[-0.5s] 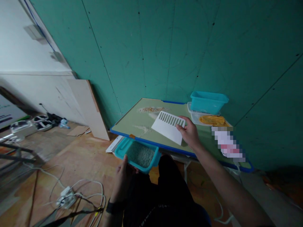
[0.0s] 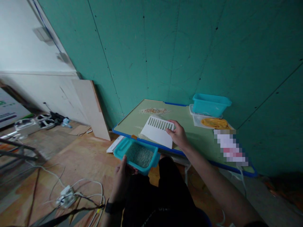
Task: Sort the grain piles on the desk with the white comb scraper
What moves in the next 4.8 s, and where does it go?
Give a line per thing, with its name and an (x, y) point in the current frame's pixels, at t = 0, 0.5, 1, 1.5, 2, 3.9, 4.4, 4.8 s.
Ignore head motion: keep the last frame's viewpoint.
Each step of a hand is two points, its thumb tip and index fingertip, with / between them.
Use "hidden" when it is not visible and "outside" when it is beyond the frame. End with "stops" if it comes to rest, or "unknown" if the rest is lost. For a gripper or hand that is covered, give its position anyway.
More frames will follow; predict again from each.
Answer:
white comb scraper: (158, 131) (165, 124) (157, 128) (154, 124) (144, 121) (195, 131) (185, 127) (171, 120)
right hand: (166, 129)/(166, 122) (170, 123)/(173, 116) (164, 126)/(165, 119) (161, 123)/(163, 115) (151, 119)/(152, 113) (203, 132)/(204, 133) (194, 128)/(196, 133) (178, 121)/(178, 124)

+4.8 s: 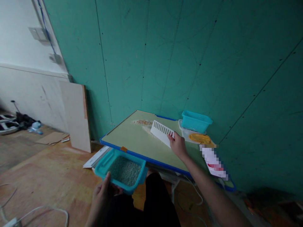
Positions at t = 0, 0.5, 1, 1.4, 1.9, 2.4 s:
white comb scraper: (162, 133) (152, 127) (144, 130) (135, 136) (179, 139) (165, 139)
right hand: (169, 135)/(169, 138) (158, 128)/(158, 130) (151, 132)/(151, 135) (145, 139)/(144, 143) (187, 142)/(187, 145) (174, 143)/(171, 145)

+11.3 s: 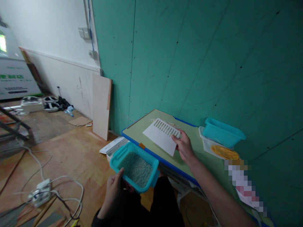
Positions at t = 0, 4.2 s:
white comb scraper: (162, 136) (149, 130)
left hand: (128, 167)/(127, 186) (128, 161)/(116, 158)
right hand: (169, 134)/(173, 130) (159, 136)/(153, 133)

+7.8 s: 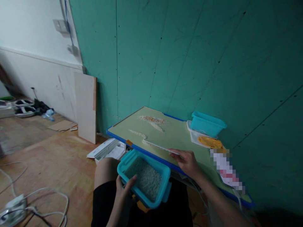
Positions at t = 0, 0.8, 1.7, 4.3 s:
teal plastic tub with rice: (144, 178) hidden (143, 175) (131, 170)
white comb scraper: (159, 148) (148, 142) (178, 145) (156, 141)
right hand: (171, 154)/(165, 151) (159, 148)/(155, 147) (185, 146)/(192, 136) (163, 143)/(170, 130)

